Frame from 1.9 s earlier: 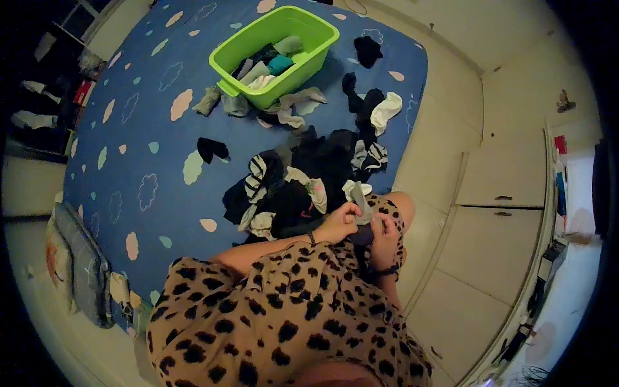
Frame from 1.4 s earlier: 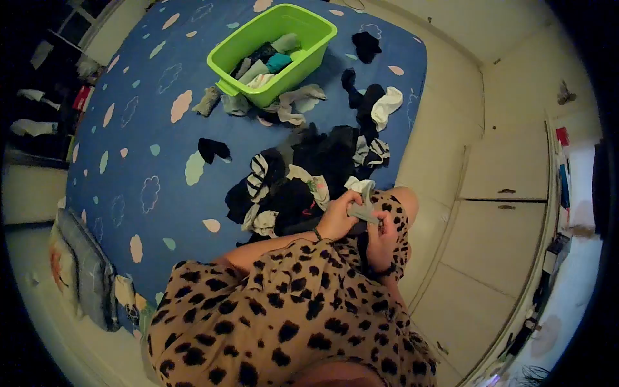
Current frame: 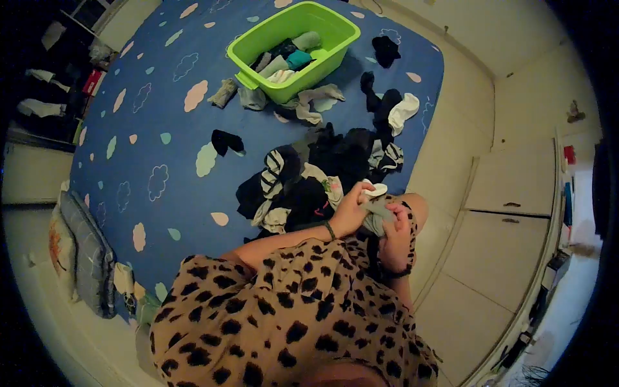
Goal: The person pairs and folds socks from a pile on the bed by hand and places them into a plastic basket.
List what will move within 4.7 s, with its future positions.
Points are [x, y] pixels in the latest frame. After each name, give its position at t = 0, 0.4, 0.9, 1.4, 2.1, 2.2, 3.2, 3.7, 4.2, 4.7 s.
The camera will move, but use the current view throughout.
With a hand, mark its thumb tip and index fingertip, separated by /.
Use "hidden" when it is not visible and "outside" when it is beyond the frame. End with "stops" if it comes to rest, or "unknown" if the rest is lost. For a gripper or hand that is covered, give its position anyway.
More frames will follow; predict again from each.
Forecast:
gray sock with dark patches: [375, 216] [383, 231] [371, 209] [307, 147] [391, 130] [377, 125] [360, 122] stops
white sock with thin black stripes: hidden hidden hidden hidden hidden hidden [318, 162] [292, 174] [291, 173] [296, 176]
cream sock with green print: hidden hidden hidden hidden hidden hidden [306, 130] [245, 148] [250, 158] [250, 158]
cream sock with green print: [326, 185] [326, 185] [326, 185] [326, 185] [326, 185] [326, 185] [342, 171] [349, 165] [356, 163] [356, 163]
left hand: [370, 201]/[373, 190] [369, 227]/[382, 229] [354, 203]/[356, 206] [241, 139]/[237, 135] [272, 218]/[275, 201] [274, 217]/[278, 200] [304, 134]/[319, 138] [249, 160]/[251, 155] [239, 157]/[241, 157] [288, 171]/[288, 165]
right hand: [384, 222]/[389, 206] [384, 221]/[379, 209] [401, 214]/[402, 206] [376, 139]/[364, 138] [382, 138]/[379, 139] [372, 150]/[373, 148] [335, 166]/[342, 152] [347, 180]/[352, 181] [314, 192]/[307, 174] [312, 191]/[318, 176]

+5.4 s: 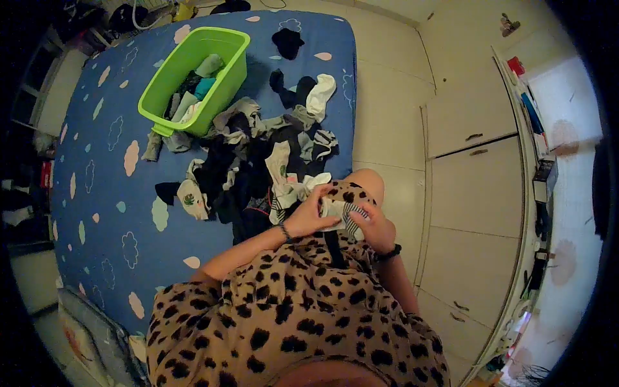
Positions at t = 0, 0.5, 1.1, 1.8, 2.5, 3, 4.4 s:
gray sock with wide black stripes: [324, 144] [324, 144] [321, 144] [326, 141] [305, 178] [291, 200] [225, 249]
black sock: hidden hidden [198, 181] [151, 197] [156, 193] stops
left hand: [332, 208]/[330, 191] [301, 188]/[300, 184] [198, 195]/[193, 185] [132, 206]/[127, 199] [278, 177]/[290, 184] [275, 188]/[277, 203] [200, 225]/[206, 232]
right hand: [351, 216]/[350, 214] [382, 193]/[379, 191] [321, 164]/[320, 148] [353, 126]/[335, 128] [331, 161]/[325, 158] [301, 195]/[301, 181] [259, 237]/[256, 232]

